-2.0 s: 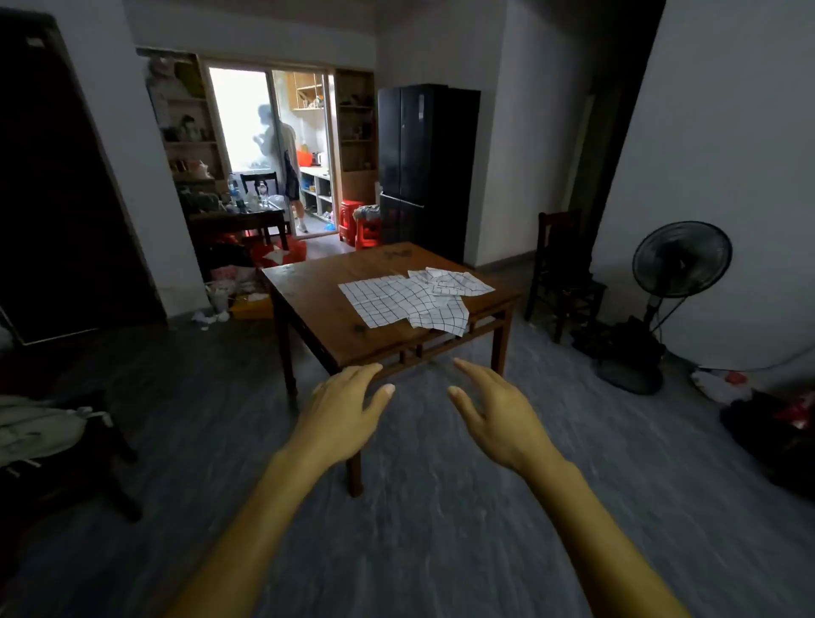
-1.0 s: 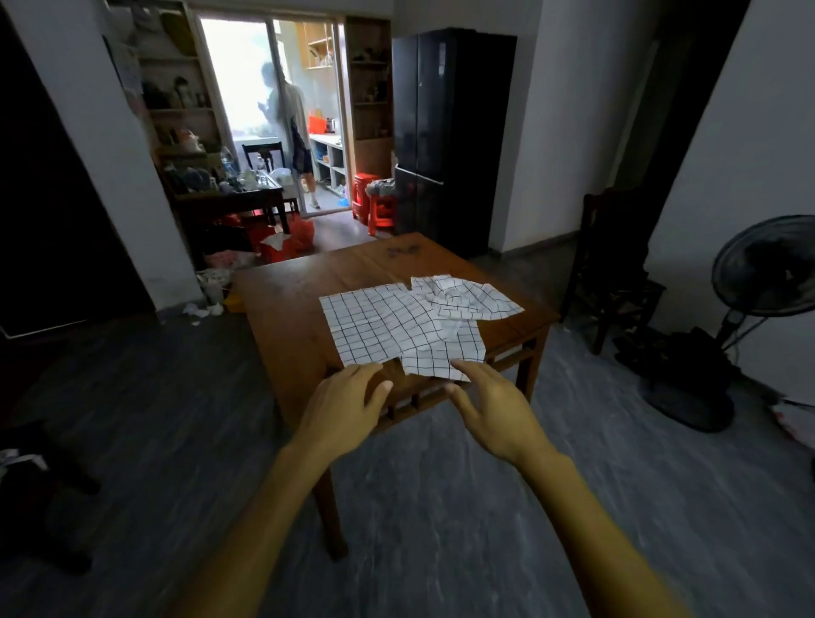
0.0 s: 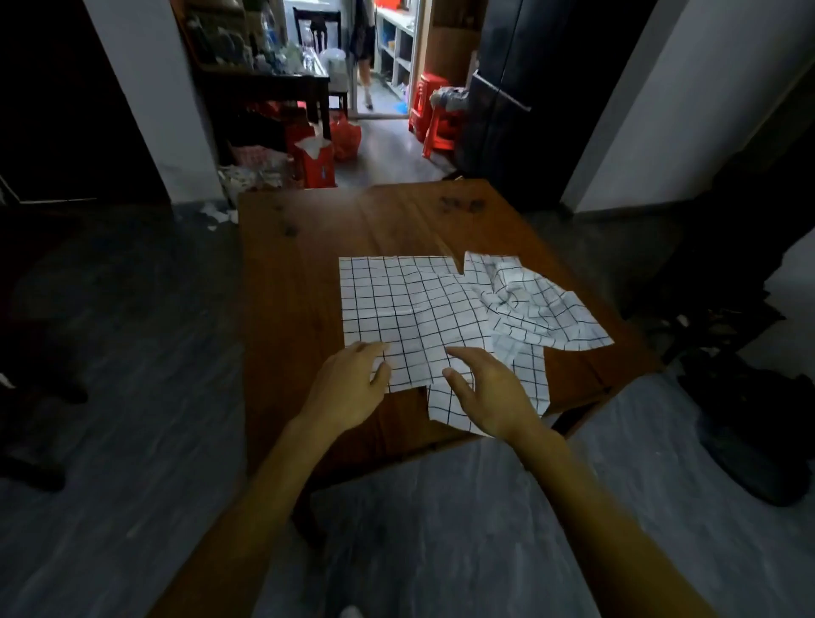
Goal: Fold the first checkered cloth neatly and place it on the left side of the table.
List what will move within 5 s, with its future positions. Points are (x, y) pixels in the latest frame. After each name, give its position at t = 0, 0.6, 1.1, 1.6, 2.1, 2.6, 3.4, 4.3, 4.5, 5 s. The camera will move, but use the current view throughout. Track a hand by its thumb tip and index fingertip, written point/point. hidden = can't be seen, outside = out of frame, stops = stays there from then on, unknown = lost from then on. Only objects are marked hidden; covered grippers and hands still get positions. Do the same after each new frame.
white checkered cloth: (410, 319) (410, 319) (410, 319) (410, 319) (413, 306) (414, 305) (434, 297) (393, 204) (385, 230) (379, 322)
left hand: (390, 361)/(389, 337) (420, 352)/(413, 340) (425, 382)/(422, 371) (422, 370)/(419, 365) (423, 351)/(421, 353) (452, 334)/(452, 336) (453, 222)/(454, 212) (364, 172)/(368, 162) (364, 206)/(364, 198) (373, 360)/(376, 354)
right hand: (447, 369)/(449, 348) (443, 345)/(440, 332) (442, 351)/(436, 342) (440, 352)/(436, 342) (443, 345)/(443, 350) (462, 315)/(461, 321) (465, 264)/(468, 269) (445, 166)/(436, 153) (444, 207)/(437, 193) (444, 346)/(437, 342)

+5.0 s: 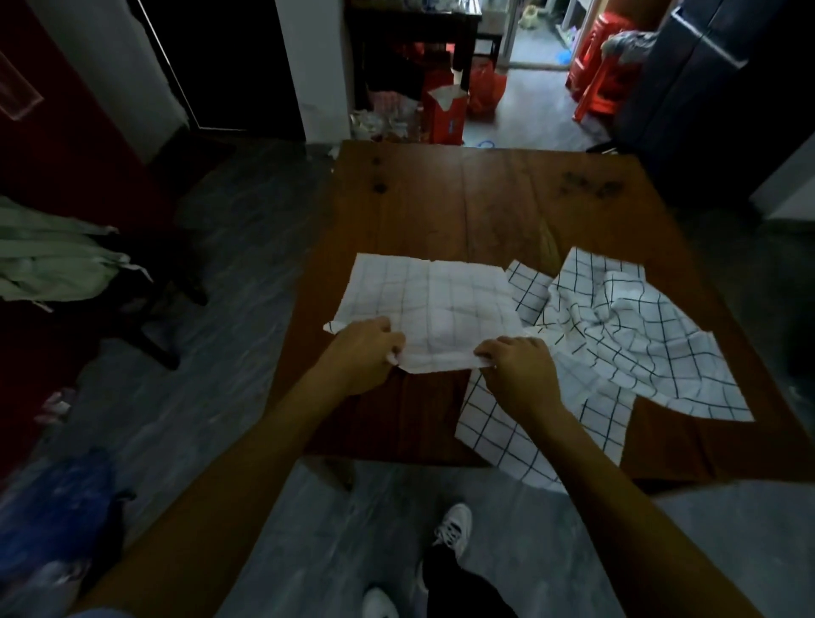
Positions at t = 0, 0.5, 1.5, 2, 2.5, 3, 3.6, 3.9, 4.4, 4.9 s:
white checkered cloth: (429, 310) (409, 362) (415, 349) stops
left hand: (393, 356)/(401, 350) (369, 392)/(365, 383) (369, 304)/(368, 288) (403, 347)/(385, 324) (398, 349)/(377, 327) (396, 348)/(373, 326) (407, 358)/(390, 330) (391, 358)/(370, 330) (373, 357)/(356, 332) (396, 362)/(384, 338)
right hand: (486, 363)/(478, 355) (474, 381)/(476, 382) (450, 304)/(455, 292) (427, 351)/(432, 337) (425, 347)/(429, 328) (424, 350)/(427, 327) (417, 362)/(423, 338) (443, 359)/(450, 335) (439, 363)/(444, 340) (402, 367)/(405, 345)

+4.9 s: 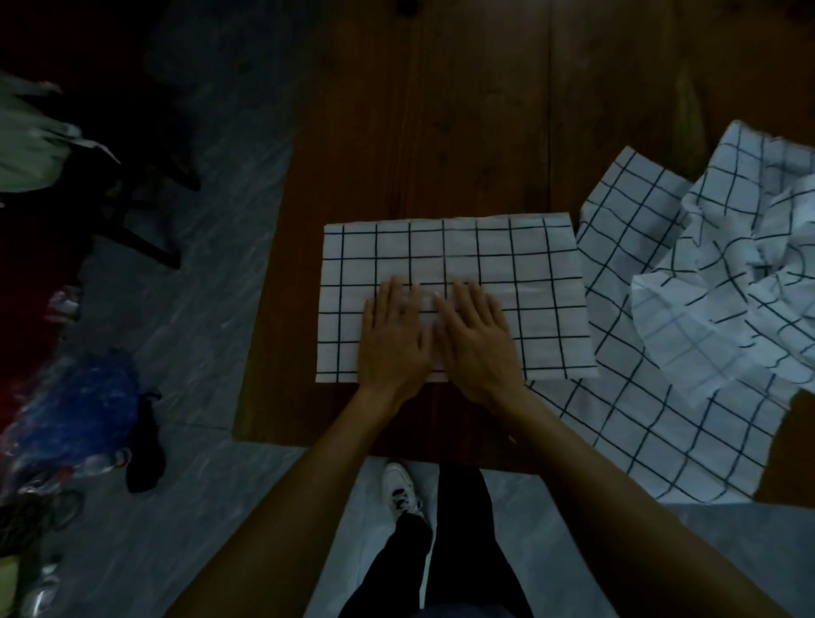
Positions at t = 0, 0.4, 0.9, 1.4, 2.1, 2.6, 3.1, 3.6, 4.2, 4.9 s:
white checkered cloth: (451, 296) (448, 296) (447, 296) (451, 298) (457, 292) (465, 296) (492, 370) (591, 353) (568, 264) (579, 240)
left hand: (428, 322)/(411, 282) (408, 319)/(388, 278) (401, 320)/(378, 276) (441, 384)/(435, 353) (438, 375)/(434, 354) (484, 349)/(472, 358) (496, 277)/(535, 214) (553, 262)/(559, 251) (508, 197)/(505, 227) (528, 179)/(528, 186)
right hand: (437, 331)/(442, 292) (493, 325)/(501, 287) (517, 327)/(530, 288) (474, 373)/(478, 339) (473, 372)/(473, 362) (501, 319)/(499, 307) (626, 243)/(592, 241) (647, 244)/(633, 215) (699, 159)/(674, 139) (643, 129)/(646, 159)

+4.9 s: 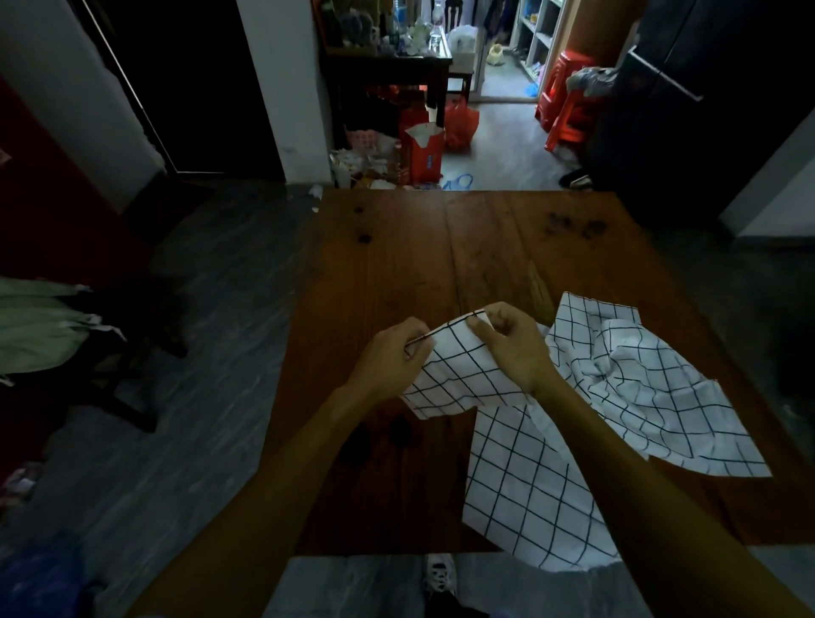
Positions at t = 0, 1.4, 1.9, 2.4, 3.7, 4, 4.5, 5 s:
white checkered cloth: (458, 367) (446, 350) (434, 336) (444, 329) (439, 350) (444, 331) (455, 321) (464, 322)
left hand: (430, 340)/(431, 343) (442, 309)/(445, 309) (412, 283)/(418, 282) (393, 290)/(397, 283) (425, 302)/(430, 294) (419, 315)/(421, 309) (415, 315)/(418, 311) (437, 299)/(432, 273)
right hand: (470, 318)/(476, 329) (443, 301)/(441, 305) (459, 300)/(463, 303) (471, 296)/(480, 284) (434, 285)/(428, 284) (456, 273)/(450, 278) (483, 250)/(475, 255) (477, 259)/(468, 266)

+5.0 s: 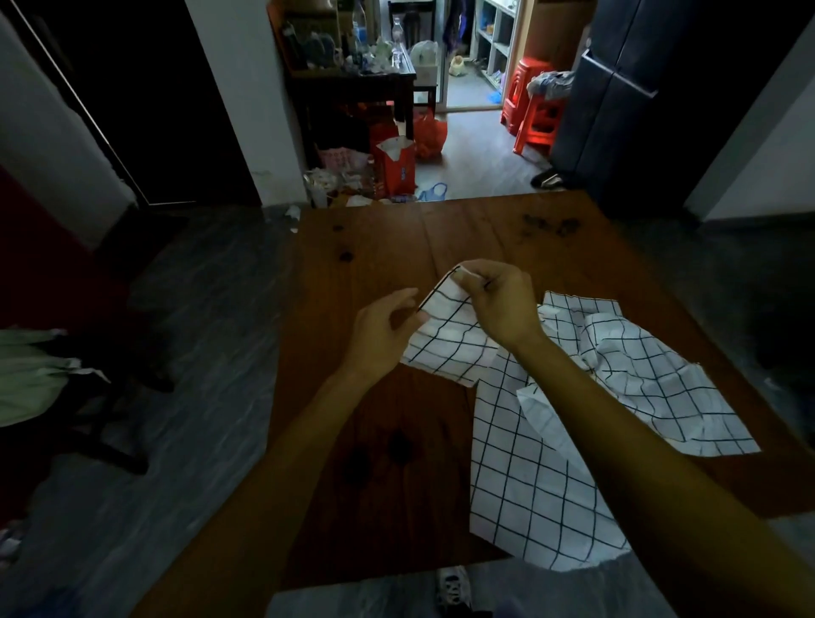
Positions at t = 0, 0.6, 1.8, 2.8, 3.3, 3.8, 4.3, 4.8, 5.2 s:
white checkered cloth: (452, 334) (454, 320) (443, 347) (432, 329) (425, 318) (435, 324) (451, 326) (444, 330) (441, 334)
left hand: (424, 314)/(416, 288) (412, 328)/(413, 331) (427, 290)/(443, 288) (414, 280)/(418, 279) (405, 263)/(409, 260) (427, 280)/(434, 280) (419, 304)/(416, 303) (417, 305)/(415, 294) (415, 305)/(413, 290)
right hand: (458, 271)/(450, 279) (473, 256)/(466, 255) (450, 301)/(447, 302) (474, 328)/(474, 315) (459, 314)/(454, 319) (461, 338)/(469, 315) (475, 304)/(466, 303) (478, 297)/(467, 288) (483, 292)/(469, 288)

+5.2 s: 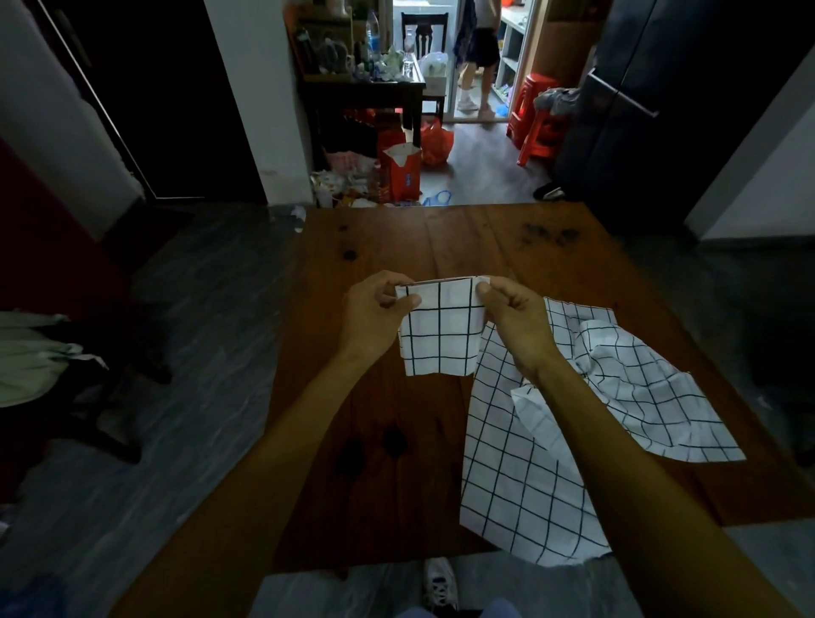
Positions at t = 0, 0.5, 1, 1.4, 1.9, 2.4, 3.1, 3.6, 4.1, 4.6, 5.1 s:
white checkered cloth: (441, 325) (444, 328) (453, 344) (440, 342) (432, 332) (424, 341) (395, 369) (351, 425) (172, 533) outside outside
left hand: (417, 296)/(415, 282) (407, 292)/(409, 279) (457, 291)/(460, 291) (444, 288)/(447, 292) (417, 267)/(423, 275) (417, 279)/(421, 287) (360, 343)/(362, 336) (313, 435)/(309, 424) (111, 567)/(101, 558) outside outside
right hand: (482, 287)/(469, 283) (486, 289)/(476, 283) (460, 297)/(452, 293) (446, 295)/(441, 301) (459, 330)/(457, 336) (451, 321)/(454, 308) (425, 346)/(413, 344) (381, 408)/(374, 384) (208, 503)/(198, 471) outside outside

